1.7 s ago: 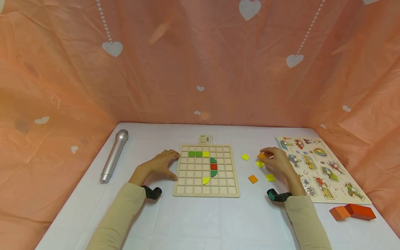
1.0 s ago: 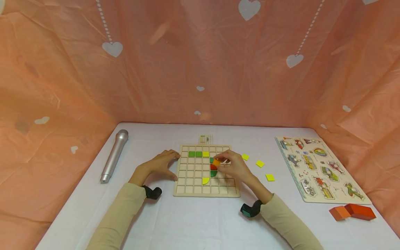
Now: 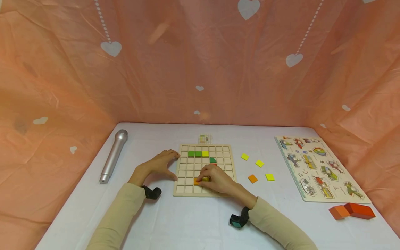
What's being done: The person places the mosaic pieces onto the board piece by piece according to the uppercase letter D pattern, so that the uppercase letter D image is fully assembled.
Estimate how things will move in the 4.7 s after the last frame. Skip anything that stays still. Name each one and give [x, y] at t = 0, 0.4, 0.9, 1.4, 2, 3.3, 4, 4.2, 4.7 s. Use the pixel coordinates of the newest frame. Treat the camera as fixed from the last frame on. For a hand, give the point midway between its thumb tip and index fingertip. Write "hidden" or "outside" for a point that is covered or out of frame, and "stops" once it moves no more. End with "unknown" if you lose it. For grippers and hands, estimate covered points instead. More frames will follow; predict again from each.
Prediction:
orange square tile: [252, 178] [252, 178] [252, 178] [252, 178] [252, 178] [197, 176] [188, 182] stops
right hand: [195, 184] [195, 179] [219, 167] [244, 170] [250, 180] [195, 177] [184, 185] stops

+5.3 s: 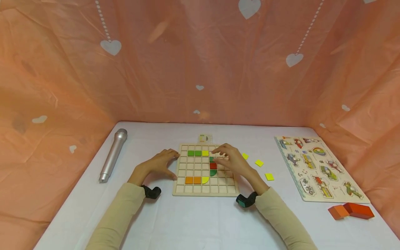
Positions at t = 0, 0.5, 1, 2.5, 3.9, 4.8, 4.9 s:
yellow square tile: [245, 156] [244, 156] [244, 156] [189, 173] stops
right hand: [211, 157] [236, 150] [239, 156] [185, 173] [226, 153] [255, 163] [254, 163]

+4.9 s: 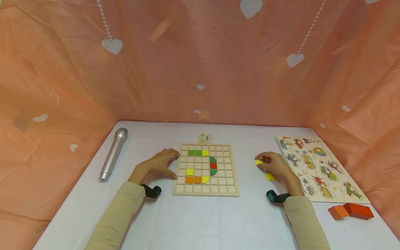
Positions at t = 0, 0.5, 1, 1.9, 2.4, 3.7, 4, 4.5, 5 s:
yellow square tile: [259, 162] [234, 157] [198, 159] [190, 166] stops
yellow square tile: [269, 177] [269, 177] [269, 177] [269, 177] [269, 177] [269, 176] [268, 178] [253, 169] [217, 155]
right hand: [255, 163] [230, 158] [195, 160] [188, 166] [202, 158] [265, 179] [265, 179] [250, 171] [215, 156]

